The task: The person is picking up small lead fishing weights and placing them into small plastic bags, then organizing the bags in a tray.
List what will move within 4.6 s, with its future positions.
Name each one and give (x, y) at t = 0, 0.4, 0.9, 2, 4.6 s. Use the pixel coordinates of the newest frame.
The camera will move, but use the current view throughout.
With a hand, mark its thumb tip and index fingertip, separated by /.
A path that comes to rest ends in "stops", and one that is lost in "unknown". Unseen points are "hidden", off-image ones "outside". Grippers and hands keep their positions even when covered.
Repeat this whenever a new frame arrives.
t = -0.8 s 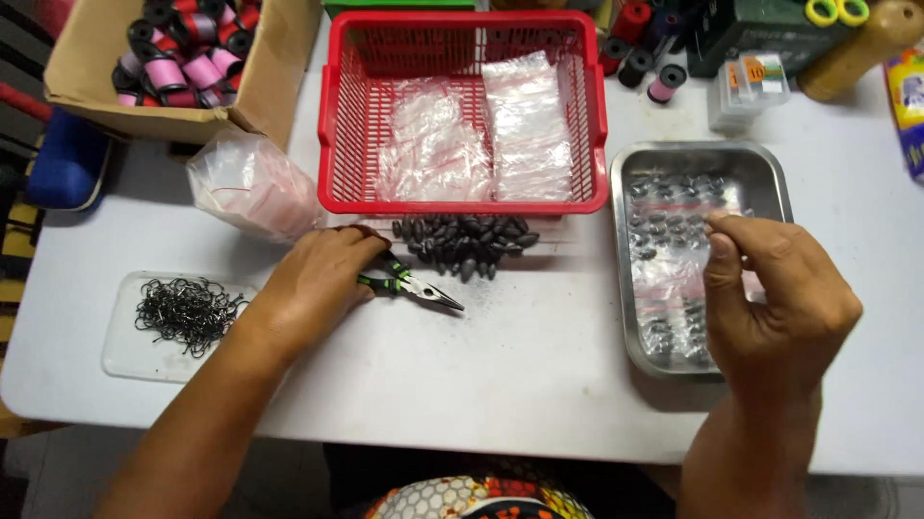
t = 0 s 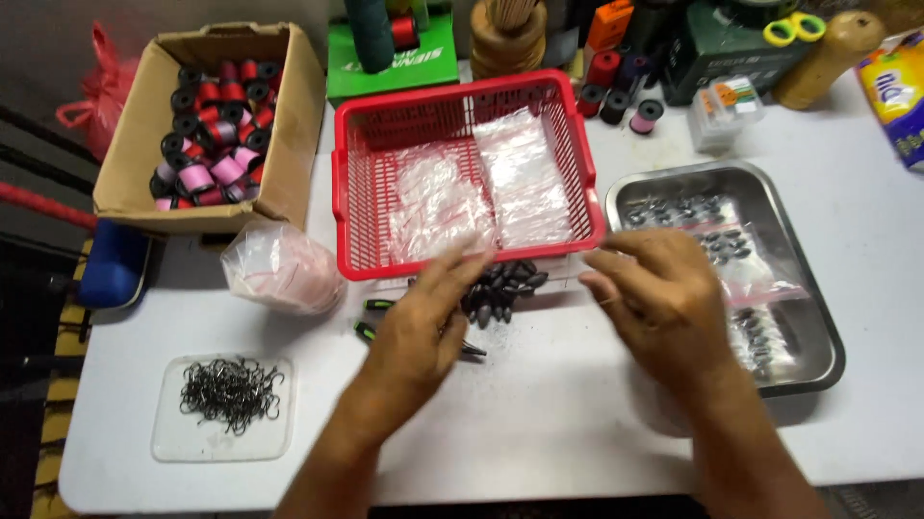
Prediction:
left hand: (467, 311)/(492, 264) (440, 325)/(483, 266) (546, 484)/(584, 369) (440, 314)/(443, 305) (119, 267)/(198, 208)
right hand: (583, 280)/(586, 257) (489, 358)/(456, 242) (553, 406)/(464, 330) (559, 264)/(550, 248) unknown

